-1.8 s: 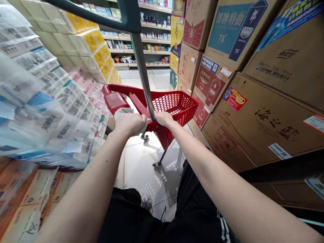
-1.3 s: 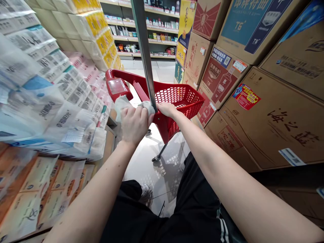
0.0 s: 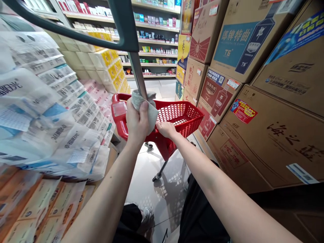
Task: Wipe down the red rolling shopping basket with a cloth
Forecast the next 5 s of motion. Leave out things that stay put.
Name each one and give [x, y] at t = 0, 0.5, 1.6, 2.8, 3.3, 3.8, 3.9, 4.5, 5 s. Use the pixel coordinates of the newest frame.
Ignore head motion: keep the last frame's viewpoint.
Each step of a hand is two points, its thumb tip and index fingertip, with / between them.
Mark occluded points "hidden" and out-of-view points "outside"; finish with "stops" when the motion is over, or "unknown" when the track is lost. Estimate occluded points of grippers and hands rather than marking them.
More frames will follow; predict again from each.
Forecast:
red rolling shopping basket: [165, 122] [163, 124] [159, 128] [159, 128] [159, 126] [160, 126] [162, 125] [163, 124] [165, 123]
pale gray-green cloth: [145, 109] [146, 121] [135, 124] [132, 119] [133, 122] [140, 122] [142, 124] [136, 131] [129, 128]
left hand: [147, 107]/[142, 101] [151, 120]/[144, 110] [141, 125]/[133, 122] [134, 113]/[128, 110] [142, 123]/[131, 120] [140, 120]/[138, 115] [142, 121]/[142, 117] [132, 142]/[137, 135] [130, 138]/[136, 130]
right hand: [156, 122]/[159, 129] [163, 124]/[166, 130] [163, 128]/[165, 134] [163, 126]/[166, 133] [164, 126]/[166, 133] [164, 126]/[166, 133] [164, 126]/[166, 133] [167, 125]/[168, 130] [167, 124]/[169, 131]

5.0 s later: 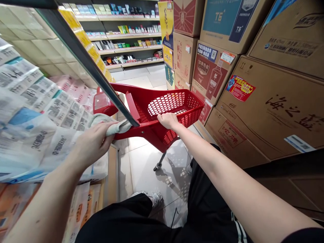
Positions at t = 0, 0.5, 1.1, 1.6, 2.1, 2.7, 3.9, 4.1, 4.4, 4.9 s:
red rolling shopping basket: [156, 113] [152, 114] [151, 114] [154, 114] [152, 115] [149, 116] [135, 113] [133, 113] [129, 113] [128, 113]
pale gray-green cloth: [111, 124] [109, 123] [111, 122] [112, 119] [117, 123] [114, 120] [142, 132] [143, 132] [143, 130] [123, 127]
left hand: [116, 135]/[122, 125] [132, 125]/[125, 129] [133, 123]/[133, 130] [134, 121]/[131, 129] [130, 124]/[130, 133] [132, 121]/[133, 131] [149, 117]/[143, 130] [148, 121]/[145, 130] [152, 137]/[152, 128] [124, 142]/[123, 126]
right hand: [159, 114]/[162, 121] [162, 114]/[164, 119] [163, 112]/[165, 117] [163, 110]/[165, 117] [162, 114]/[166, 121] [160, 111]/[160, 118] [159, 102]/[159, 115] unknown

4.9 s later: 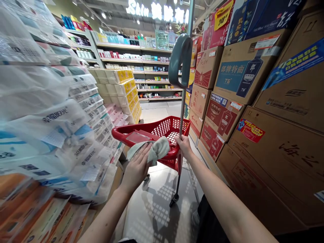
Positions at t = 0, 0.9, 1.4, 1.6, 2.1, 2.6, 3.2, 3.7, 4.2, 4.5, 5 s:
red rolling shopping basket: [157, 138] [161, 141] [164, 143] [166, 141] [166, 140] stops
pale gray-green cloth: [153, 149] [157, 144] [156, 143] [158, 142] [159, 139] [155, 137] [159, 141] [159, 142] [159, 144] [161, 146] [163, 145]
left hand: [151, 162]/[155, 148] [157, 141]/[157, 144] [157, 141]/[157, 141] [160, 138]/[158, 140] [159, 137]/[156, 139] [150, 138]/[146, 140] [156, 147]/[151, 143] unknown
right hand: [175, 138]/[177, 143] [183, 136]/[187, 143] [187, 135]/[189, 142] [187, 133]/[190, 140] [188, 133]/[194, 129] unknown

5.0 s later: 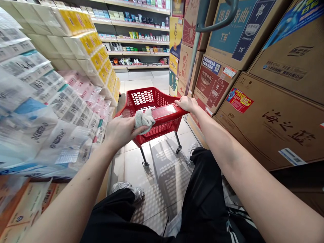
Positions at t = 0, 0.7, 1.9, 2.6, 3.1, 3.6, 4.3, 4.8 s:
pale gray-green cloth: [144, 121] [141, 120] [131, 124] [162, 129] [160, 127] [149, 126] [137, 124] [154, 128]
left hand: [145, 127]/[137, 124] [140, 116]/[134, 124] [127, 126]/[133, 125] [167, 133]/[153, 134] [158, 136]/[158, 131] unknown

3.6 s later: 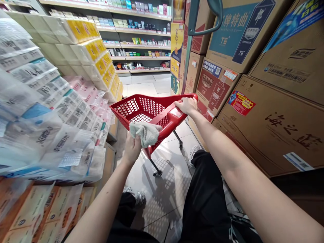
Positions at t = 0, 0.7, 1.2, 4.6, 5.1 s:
red rolling shopping basket: [152, 120] [152, 121] [149, 124] [146, 120] [145, 122]
pale gray-green cloth: [150, 129] [138, 127] [155, 132] hidden [171, 114]

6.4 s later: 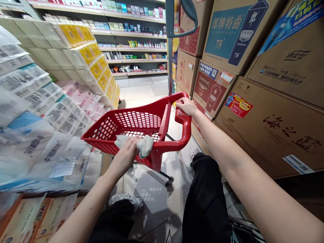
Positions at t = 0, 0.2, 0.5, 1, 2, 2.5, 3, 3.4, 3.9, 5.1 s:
pale gray-green cloth: [140, 144] [150, 147] [134, 143] [133, 141] [125, 146] [160, 140] [134, 145] [153, 141] [129, 147] [176, 139]
left hand: [138, 149]/[143, 139] [148, 150]/[153, 139] [133, 146]/[138, 137] [132, 143]/[137, 138] [125, 149]/[128, 142] [158, 143]/[161, 135] [138, 146]/[138, 141] [154, 144]/[155, 137] [135, 148]/[135, 140] [181, 139]/[182, 129]
right hand: [176, 103]/[178, 103] [177, 103]/[178, 103] [175, 103]/[177, 102] [173, 103]/[179, 99] [183, 110]/[184, 96] [185, 110]/[185, 96] [182, 111]/[184, 96] stops

